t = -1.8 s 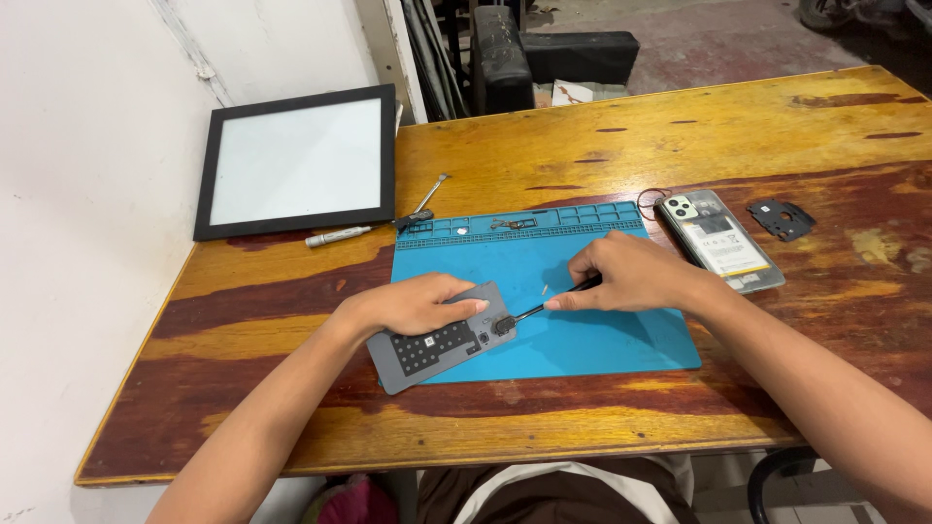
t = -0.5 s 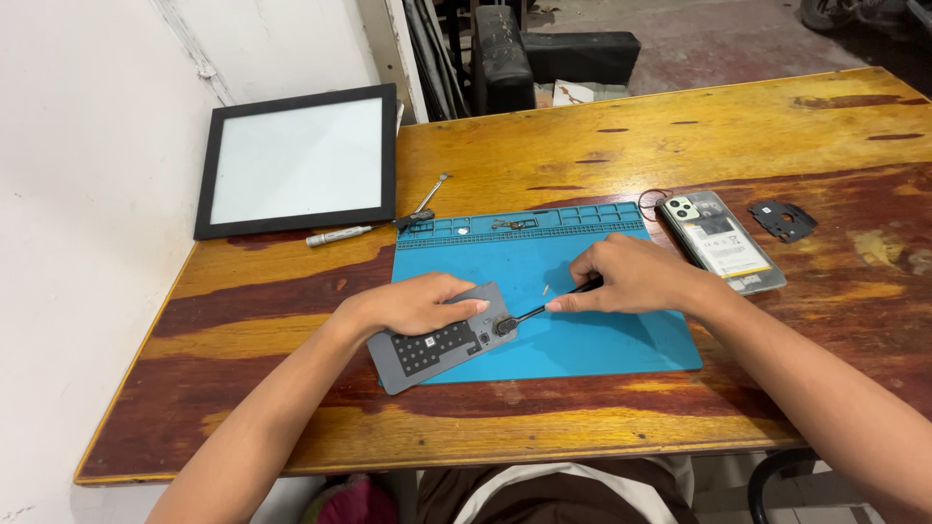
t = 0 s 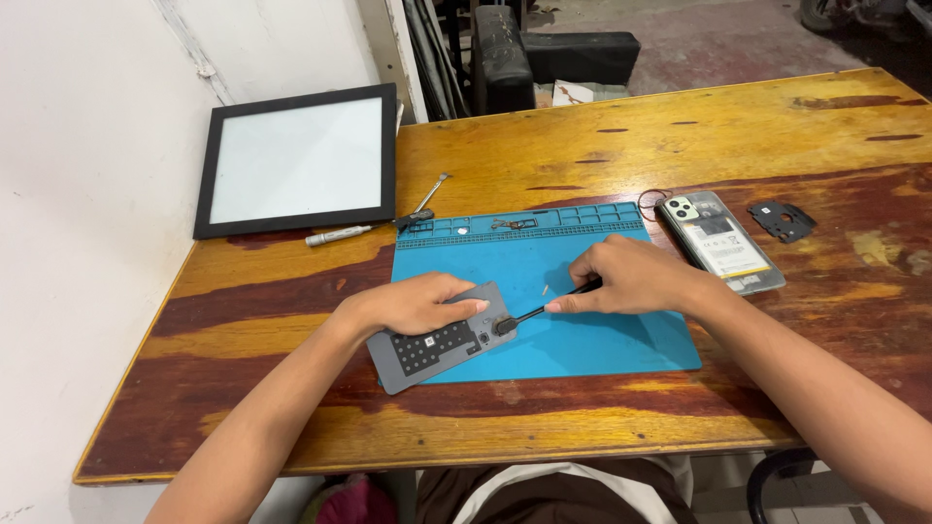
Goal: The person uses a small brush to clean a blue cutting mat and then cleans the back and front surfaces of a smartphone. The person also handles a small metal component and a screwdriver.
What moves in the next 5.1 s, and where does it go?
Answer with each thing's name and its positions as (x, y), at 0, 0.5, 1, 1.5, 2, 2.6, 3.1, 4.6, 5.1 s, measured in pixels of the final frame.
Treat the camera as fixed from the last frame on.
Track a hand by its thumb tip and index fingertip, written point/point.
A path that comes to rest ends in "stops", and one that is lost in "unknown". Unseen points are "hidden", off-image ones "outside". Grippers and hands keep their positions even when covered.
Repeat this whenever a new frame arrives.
small black brush: (545, 307) (545, 308) (545, 307) (545, 308) (540, 314) (523, 325) (515, 318) (565, 274) (566, 276)
right hand: (551, 316)/(604, 307) (552, 316)/(605, 308) (552, 316)/(605, 309) (550, 316)/(605, 307) (548, 320)/(598, 308) (535, 323)/(575, 321) (530, 317)/(563, 315) (575, 281)/(615, 280) (572, 279)/(613, 283)

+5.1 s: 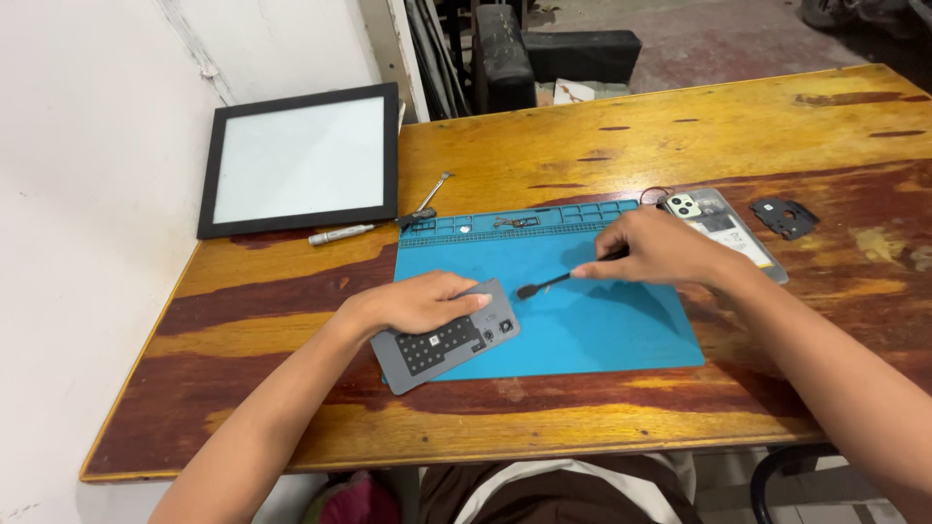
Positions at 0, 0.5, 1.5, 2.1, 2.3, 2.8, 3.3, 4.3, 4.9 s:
gray phone back cover: (444, 336) (445, 337) (465, 273) stops
small black brush: (568, 275) (555, 255) (523, 279) (493, 331) (524, 313) (525, 313) (542, 273) (538, 280) (525, 237)
left hand: (487, 300)/(470, 323) (487, 302)/(476, 322) (427, 212)/(473, 194) (429, 210)/(478, 193) (425, 210)/(479, 198) (431, 213)/(478, 202) (458, 222)/(488, 239) (457, 221)/(491, 240) (442, 214)/(484, 217)
right hand: (574, 278)/(615, 282) (563, 256)/(594, 262) (524, 283)/(542, 290) (512, 339)/(526, 330) (537, 317)/(574, 314) (538, 316)/(577, 315) (552, 278)/(577, 282) (547, 288)/(563, 291) (535, 246)/(558, 256)

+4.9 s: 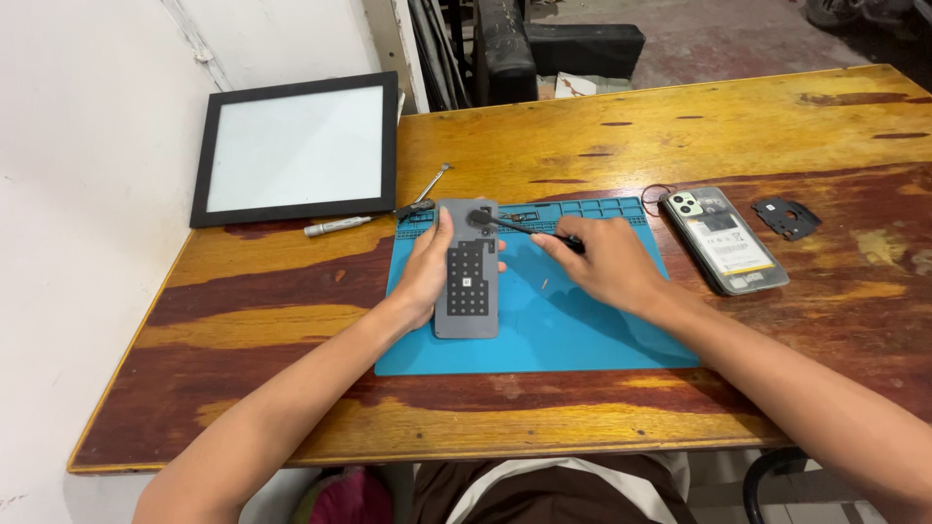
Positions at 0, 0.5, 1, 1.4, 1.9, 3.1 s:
gray phone back cover: (467, 269) (466, 270) (459, 263) (459, 264) (450, 256) (393, 279)
small black brush: (527, 230) (495, 262) (496, 258) (529, 292) (572, 272) (695, 122)
left hand: (443, 205)/(486, 209) (399, 201)/(486, 191) (395, 200)/(477, 187) (412, 196)/(478, 187) (414, 190)/(471, 179) (388, 217)/(363, 246)
right hand: (537, 240)/(560, 250) (511, 267)/(520, 271) (511, 277)/(530, 276) (536, 286)/(555, 290) (590, 277)/(611, 286) (654, 197)/(711, 171)

